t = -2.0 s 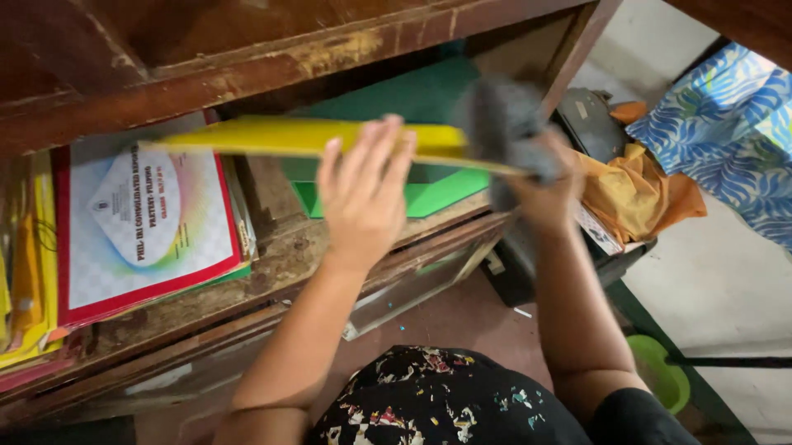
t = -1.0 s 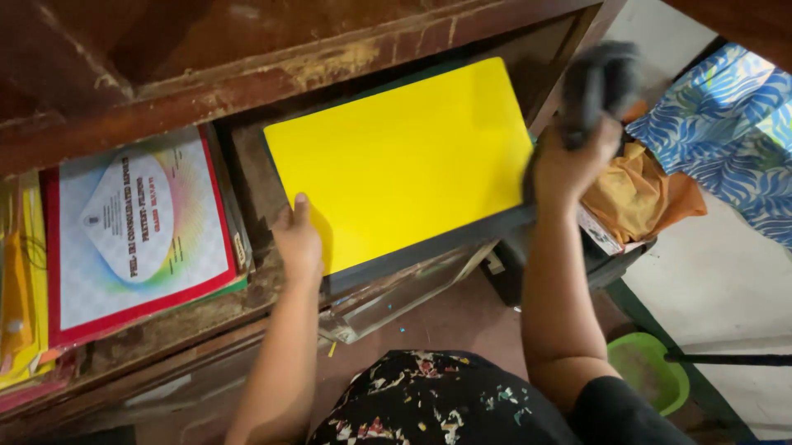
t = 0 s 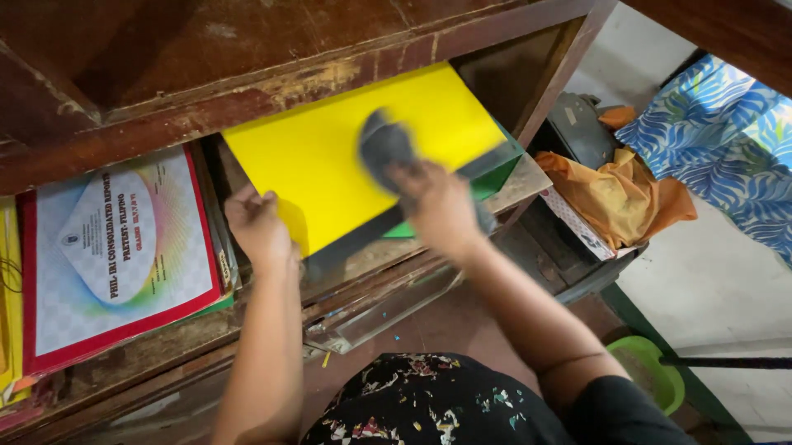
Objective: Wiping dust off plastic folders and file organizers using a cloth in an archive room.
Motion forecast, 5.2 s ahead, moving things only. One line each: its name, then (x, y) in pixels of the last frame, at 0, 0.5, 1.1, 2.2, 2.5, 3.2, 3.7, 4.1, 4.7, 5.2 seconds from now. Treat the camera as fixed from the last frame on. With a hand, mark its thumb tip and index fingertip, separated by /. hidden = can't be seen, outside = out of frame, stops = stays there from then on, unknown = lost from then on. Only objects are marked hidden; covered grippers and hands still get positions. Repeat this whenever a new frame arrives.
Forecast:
yellow folder with black spine: (369, 161) (400, 134) (391, 140) (347, 152) (348, 154) (347, 150) (401, 137) (397, 133) (401, 135) (404, 129)
gray cloth: (396, 158) (372, 171) (502, 112) (466, 135) (413, 162) (378, 150) (415, 128) (335, 225) (367, 250) (337, 218)
left hand: (272, 192)/(259, 186) (308, 163)/(305, 150) (332, 192)/(296, 157) (255, 202)/(229, 174) (255, 200)/(227, 169) (254, 200)/(225, 173) (327, 193)/(296, 169) (288, 162)/(310, 180) (282, 166)/(306, 164) (298, 177)/(316, 170)
right hand: (409, 204)/(395, 171) (385, 214)/(383, 187) (480, 145)/(494, 139) (460, 177)/(458, 157) (416, 196)/(409, 176) (383, 189)/(371, 165) (414, 168)/(410, 146) (359, 247)/(334, 240) (388, 264)/(372, 259) (367, 254)/(339, 232)

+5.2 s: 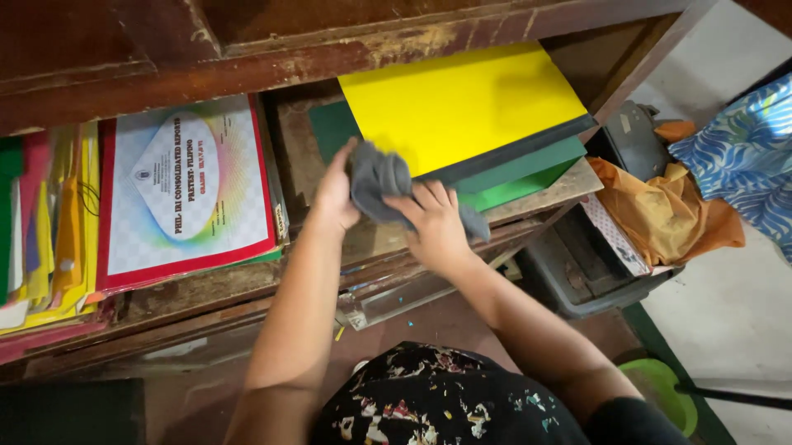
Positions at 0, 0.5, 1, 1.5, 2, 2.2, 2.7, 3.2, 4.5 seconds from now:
yellow folder with black spine: (468, 114) (470, 146) (482, 157) (474, 152) (466, 162) (465, 158) (470, 195) (489, 203) (435, 298)
gray cloth: (390, 188) (459, 134) (398, 109) (413, 171) (532, 134) (531, 131) (523, 132) (526, 172) (458, 311)
left hand: (358, 143)/(374, 140) (419, 208)/(411, 203) (416, 218)/(412, 223) (409, 217)/(408, 214) (424, 233)/(420, 190) (383, 215)/(407, 174) (397, 186)/(409, 180) (455, 186)/(456, 153) (431, 381)/(420, 316)
right hand: (411, 229)/(390, 201) (459, 189)/(456, 151) (399, 133)/(387, 109) (415, 212)/(406, 177) (520, 177)/(524, 142) (519, 179)/(522, 136) (519, 180)/(517, 136) (489, 175)/(505, 132) (424, 347)/(450, 282)

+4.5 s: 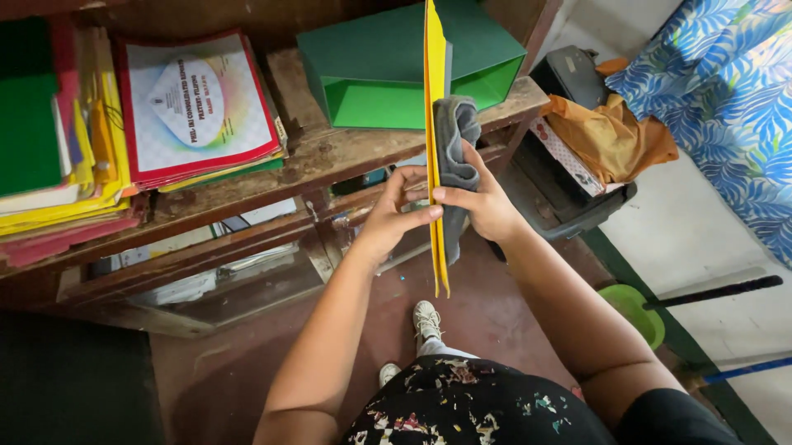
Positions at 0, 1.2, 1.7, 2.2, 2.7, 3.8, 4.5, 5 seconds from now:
yellow folder with black spine: (437, 148) (413, 83) (403, 36) (423, 49) (410, 59) (403, 52) (402, 47) (408, 42)
gray cloth: (458, 161) (553, 119) (478, 121) (641, 24) (439, 47) (462, 63) (504, 12) (401, 70)
left hand: (442, 212)/(426, 171) (339, 169)/(323, 152) (397, 99)/(364, 80) (400, 106)/(375, 96) (387, 102)/(378, 106) (382, 95)/(370, 98) (384, 91)/(379, 101) (339, 101)/(379, 81)
right hand: (433, 194)/(448, 141) (533, 120)/(531, 121) (479, 88)/(483, 86) (622, 39)/(638, 26) (442, 69)/(434, 55) (471, 90)/(463, 75) (506, 53)/(503, 33) (418, 92)/(397, 83)

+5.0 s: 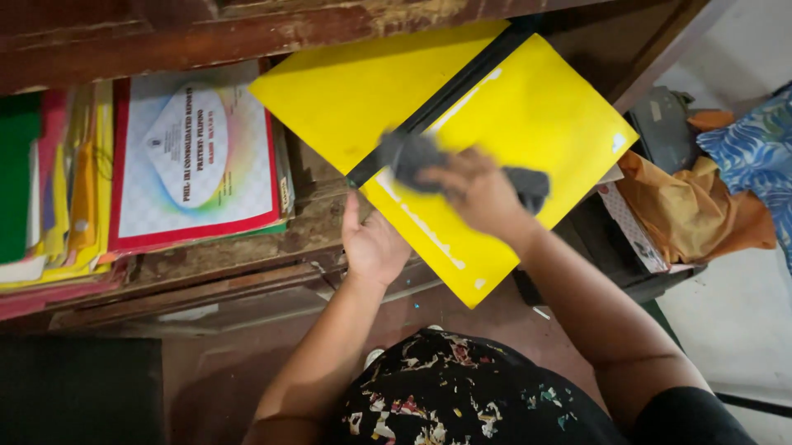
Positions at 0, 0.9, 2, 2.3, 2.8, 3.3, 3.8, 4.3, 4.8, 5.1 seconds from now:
yellow folder with black spine: (439, 136) (446, 129) (461, 142) (460, 156) (469, 153) (471, 156) (469, 164) (478, 158) (488, 147) (493, 164)
gray cloth: (427, 163) (448, 227) (409, 175) (494, 110) (502, 114) (518, 99) (508, 103) (466, 138) (495, 107) (460, 118)
left hand: (349, 193)/(398, 175) (365, 184)/(388, 173) (401, 197)/(394, 191) (401, 199)/(394, 190) (405, 198)/(400, 196) (407, 198)/(402, 190) (380, 165)/(411, 163) (361, 174)/(418, 165) (423, 182)/(430, 199) (427, 201)/(421, 212)
right hand: (443, 190)/(419, 178) (470, 246)/(443, 238) (430, 176)/(407, 177) (498, 125)/(479, 119) (503, 132)/(492, 123) (504, 115)/(501, 106) (497, 130)/(493, 112) (462, 175)/(447, 151) (491, 155)/(471, 124) (468, 149)/(450, 131)

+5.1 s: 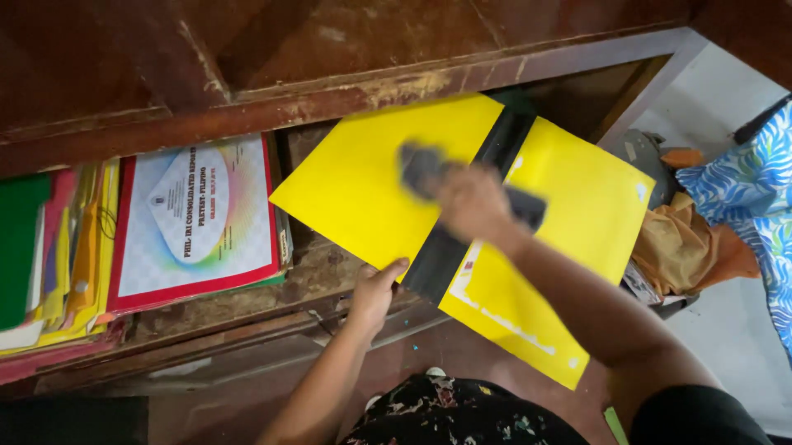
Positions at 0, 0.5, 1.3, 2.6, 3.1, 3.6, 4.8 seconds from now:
yellow folder with black spine: (470, 216) (463, 217) (476, 233) (495, 242) (498, 233) (500, 236) (512, 249)
gray cloth: (436, 176) (406, 196) (398, 174) (414, 187) (420, 146) (506, 145) (519, 147)
left hand: (410, 255)/(405, 265) (406, 261)/(401, 261) (419, 287)/(412, 295) (413, 216)/(374, 190) (409, 208)/(374, 182) (413, 213)/(375, 182) (418, 242)/(413, 218)
right hand: (446, 203)/(427, 188) (411, 221)/(411, 214) (400, 203)/(388, 181) (410, 197)/(397, 185) (407, 161)/(404, 154) (442, 125)/(446, 122) (460, 131)/(458, 123)

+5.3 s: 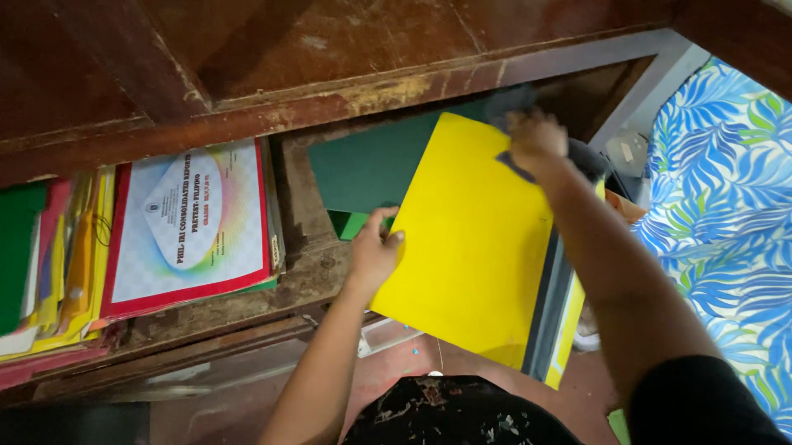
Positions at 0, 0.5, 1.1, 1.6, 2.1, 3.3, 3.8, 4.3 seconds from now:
yellow folder with black spine: (489, 247) (462, 229) (486, 203) (486, 203) (494, 200) (481, 213) (440, 206) (446, 195)
gray cloth: (517, 121) (437, 160) (477, 157) (481, 148) (365, 164) (415, 193) (331, 215) (347, 218)
left hand: (402, 237)/(398, 212) (373, 177)/(366, 150) (402, 234)/(398, 249) (408, 226)/(408, 237) (409, 229)/(410, 240) (378, 222)/(381, 224) (364, 222)/(368, 216) (369, 223)/(358, 209)
right hand: (509, 127)/(503, 127) (440, 183)/(431, 162) (454, 168)/(454, 146) (459, 150)/(455, 144) (356, 175)/(348, 165) (413, 222)/(418, 208) (323, 238)/(312, 219) (367, 211)/(361, 199)

